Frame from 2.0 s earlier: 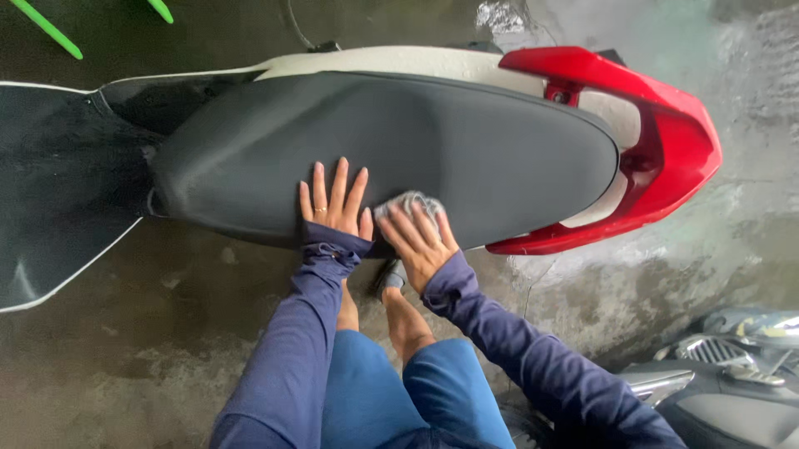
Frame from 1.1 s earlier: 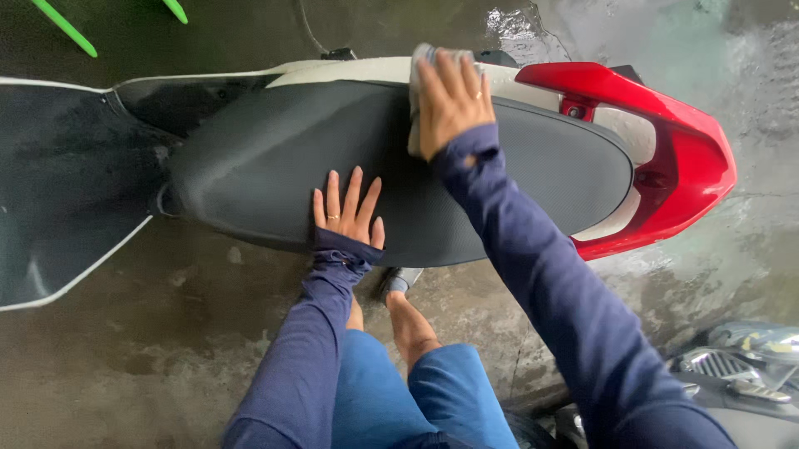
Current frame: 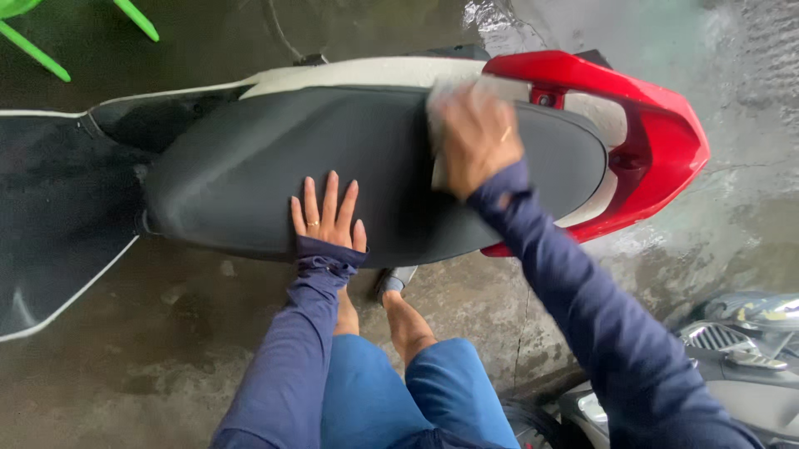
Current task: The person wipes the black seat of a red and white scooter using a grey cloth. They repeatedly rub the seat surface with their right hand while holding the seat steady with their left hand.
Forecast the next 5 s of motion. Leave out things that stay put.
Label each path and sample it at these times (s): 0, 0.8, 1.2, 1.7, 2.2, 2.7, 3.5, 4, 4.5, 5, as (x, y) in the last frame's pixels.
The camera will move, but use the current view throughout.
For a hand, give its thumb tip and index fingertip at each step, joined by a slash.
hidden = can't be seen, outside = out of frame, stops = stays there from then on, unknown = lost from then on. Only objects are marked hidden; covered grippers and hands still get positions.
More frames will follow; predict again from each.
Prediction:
grey cloth: (459, 112) (510, 120) (525, 151) (565, 180) (502, 186) (406, 218) (397, 80) (410, 123) (469, 89) (514, 100)
right hand: (452, 130)/(444, 99) (496, 137)/(489, 105) (512, 165)/(509, 137) (544, 193)/(550, 165) (474, 217)/(464, 193) (404, 244)/(381, 222) (380, 118)/(363, 85) (408, 145)/(384, 120) (450, 114)/(444, 81) (494, 128)/(481, 100)

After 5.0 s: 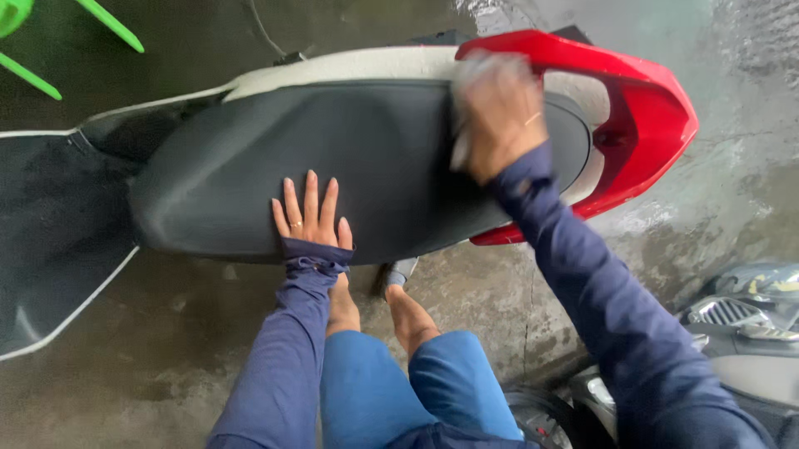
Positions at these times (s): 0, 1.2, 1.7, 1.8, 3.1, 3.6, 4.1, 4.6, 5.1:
grey cloth: (487, 87) (422, 207) (360, 133) (346, 93) (304, 97) (304, 135) (217, 142) (193, 188) (262, 222)
left hand: (344, 221)/(335, 181) (354, 220)/(341, 180) (396, 155)/(379, 115) (381, 117)/(367, 77) (329, 121)/(317, 86) (324, 154)/(321, 124) (255, 161)/(236, 133) (227, 203)/(214, 182) (281, 236)/(269, 215)
right hand: (469, 117)/(454, 90) (412, 235)/(394, 214) (440, 183)/(434, 141) (440, 182)/(437, 138) (447, 184)/(437, 138) stops

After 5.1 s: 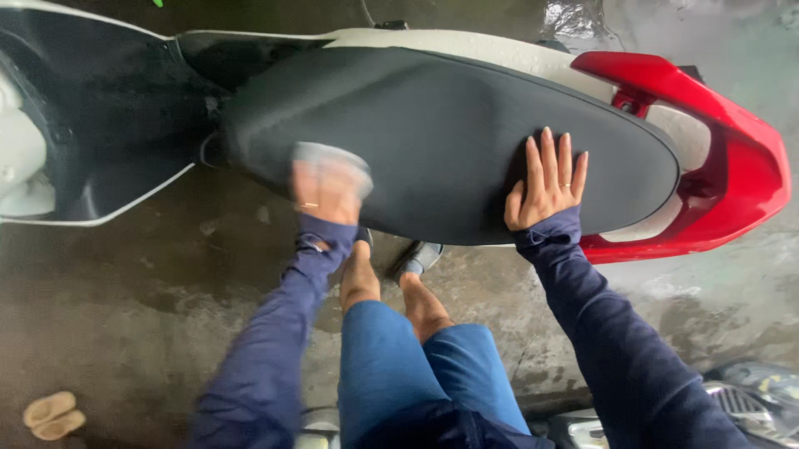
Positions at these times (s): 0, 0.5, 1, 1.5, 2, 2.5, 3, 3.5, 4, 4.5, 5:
grey cloth: (333, 168) (348, 155) (427, 175) (444, 176) (474, 97) (473, 98) (444, 56) (395, 60) (390, 110) (323, 97) (259, 134)
left hand: (346, 187)/(342, 164) (387, 174)/(389, 157) (433, 190)/(446, 169) (456, 207)/(464, 188) (493, 136)/(501, 95) (484, 132)/(486, 80) (462, 89)/(459, 48) (416, 100)/(415, 56) (397, 131)/(404, 99) (342, 123)/(336, 89) (294, 150)/(277, 123)

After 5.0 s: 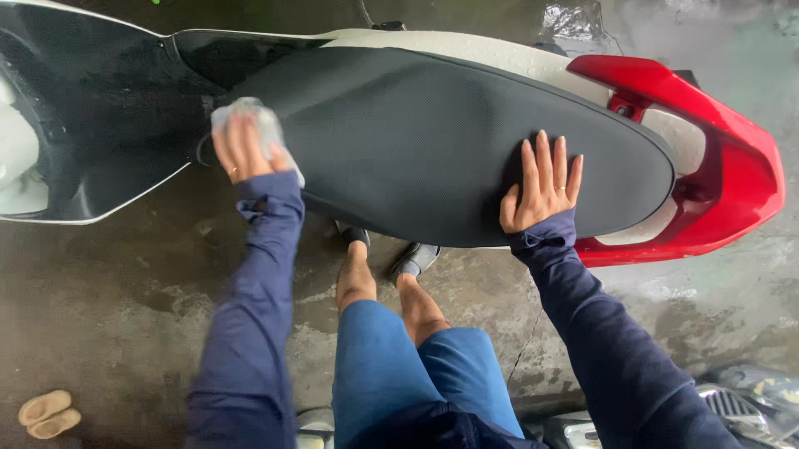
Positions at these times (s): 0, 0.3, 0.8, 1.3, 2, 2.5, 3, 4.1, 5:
grey cloth: (252, 132) (276, 149) (365, 158) (350, 161) (471, 95) (474, 76) (396, 56) (337, 120) (432, 211)
left hand: (287, 149)/(271, 121) (305, 159)/(294, 135) (367, 175)/(367, 153) (382, 183)/(388, 159) (480, 124)/(491, 90) (475, 97)/(489, 55) (417, 84)/(420, 56) (344, 153)/(350, 123) (430, 226)/(448, 214)

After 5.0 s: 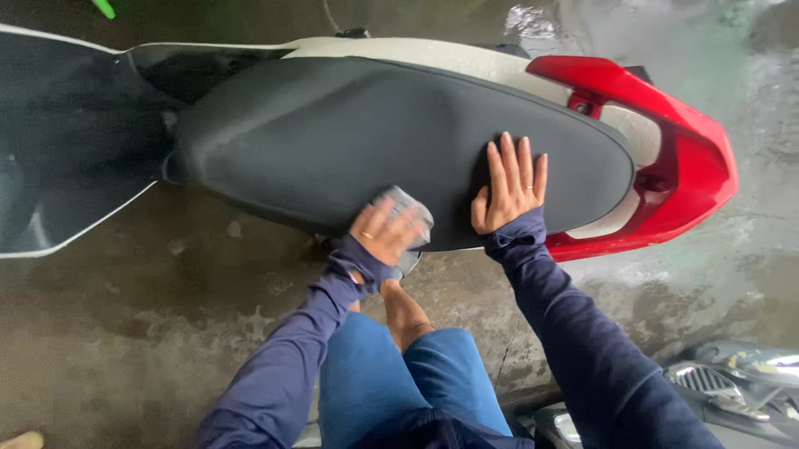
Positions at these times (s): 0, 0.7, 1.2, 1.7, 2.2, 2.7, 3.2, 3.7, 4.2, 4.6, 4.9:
grey cloth: (403, 216) (441, 118) (436, 87) (411, 60) (392, 76) (360, 130) (222, 154) (478, 150) (466, 83) (471, 72) (507, 77)
left hand: (402, 231)/(420, 218) (449, 152)/(462, 118) (440, 111)/(446, 67) (436, 89)/(443, 55) (396, 100)/(404, 74) (366, 146)/(370, 124) (266, 174)/(236, 144) (445, 182)/(446, 139) (391, 199)/(391, 160) stops
right hand: (486, 191)/(490, 143) (483, 191)/(489, 144) (483, 192)/(491, 147) (482, 192)/(490, 145) (483, 192)/(490, 146) (485, 193)/(490, 145) (484, 192)/(489, 144) (456, 178)/(467, 139) (432, 118)/(440, 73) (437, 103)/(446, 62) (469, 98)/(479, 64)

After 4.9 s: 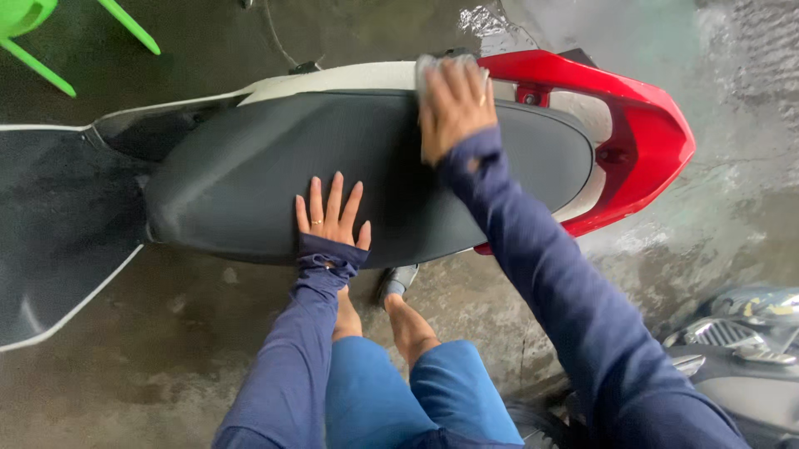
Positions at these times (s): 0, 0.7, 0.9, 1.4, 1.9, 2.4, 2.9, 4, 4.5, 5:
grey cloth: (449, 82) (481, 143) (549, 117) (563, 183) (437, 226) (411, 123) (380, 133) (487, 108) (557, 118) (539, 191)
right hand: (419, 109)/(421, 75) (459, 155)/(457, 119) (515, 142)/(524, 104) (538, 203)/(541, 175) (430, 241)/(415, 216) (393, 158)/(382, 126) (373, 155)/(350, 130) (468, 138)/(469, 100) (513, 152)/(512, 122) (530, 205)/(530, 180)

